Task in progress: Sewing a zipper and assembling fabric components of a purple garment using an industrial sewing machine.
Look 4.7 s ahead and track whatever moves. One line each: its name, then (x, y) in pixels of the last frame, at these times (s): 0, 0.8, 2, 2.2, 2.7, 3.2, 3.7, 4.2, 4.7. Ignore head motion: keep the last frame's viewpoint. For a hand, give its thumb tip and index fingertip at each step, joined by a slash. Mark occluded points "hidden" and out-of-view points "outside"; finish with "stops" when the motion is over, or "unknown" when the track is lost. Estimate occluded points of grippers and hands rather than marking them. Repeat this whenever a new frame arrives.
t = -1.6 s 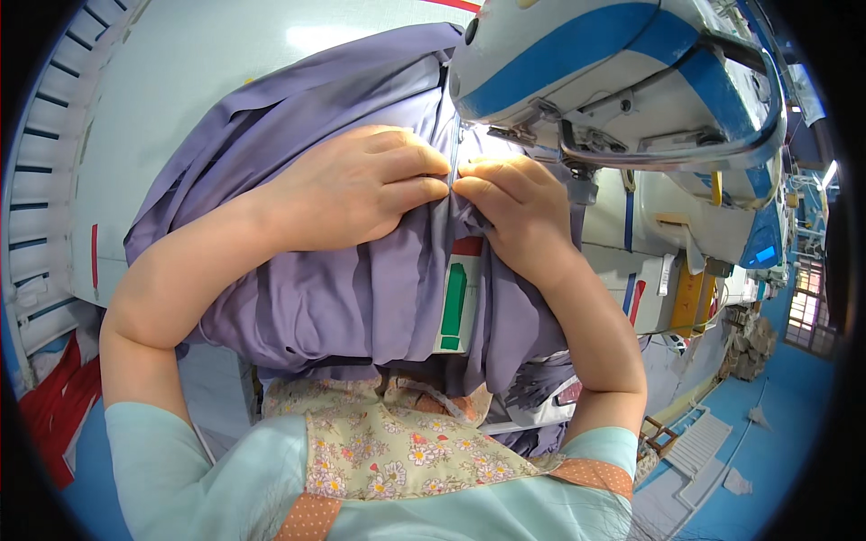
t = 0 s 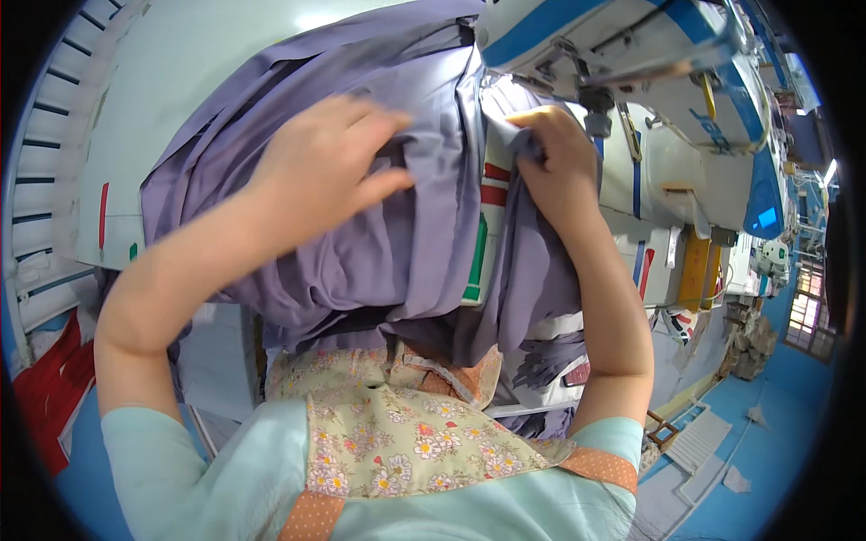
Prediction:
purple garment with zipper: (399, 210) (375, 214) (374, 230) (361, 243) (363, 221) (359, 237) (358, 245) stops
left hand: (385, 178)/(401, 124) (236, 181)/(241, 138) (203, 199)/(225, 171) (202, 200)/(224, 172) (206, 204)/(226, 176) (382, 376)/(383, 349) (389, 367)/(387, 349) (390, 367)/(386, 369) (386, 373)/(416, 332)
right hand: (520, 156)/(507, 125) (471, 300)/(479, 293) (440, 303)/(456, 296) (578, 334)/(584, 335) (434, 307)/(432, 294) (403, 339)/(400, 322) (400, 346)/(402, 332) (416, 352)/(418, 350) (415, 349)/(421, 348)

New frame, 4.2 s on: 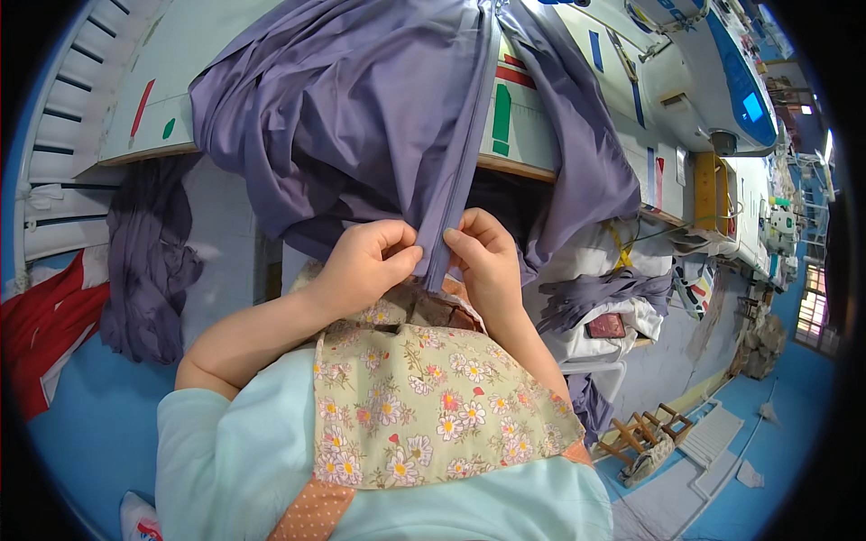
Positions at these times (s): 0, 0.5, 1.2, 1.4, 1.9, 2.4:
purple garment with zipper: (396, 119) (402, 117) (415, 103) (416, 99) (412, 97) (418, 100)
left hand: (418, 254)/(414, 259) (419, 236)/(446, 219) (444, 211)/(443, 203) (448, 205)/(446, 193) (452, 209)/(447, 193) (447, 209)/(439, 188)
right hand: (447, 230)/(449, 232) (446, 230)/(452, 233) (471, 98)/(483, 61) (464, 138)/(469, 95) (545, 96)/(550, 73) (631, 224)/(639, 217)

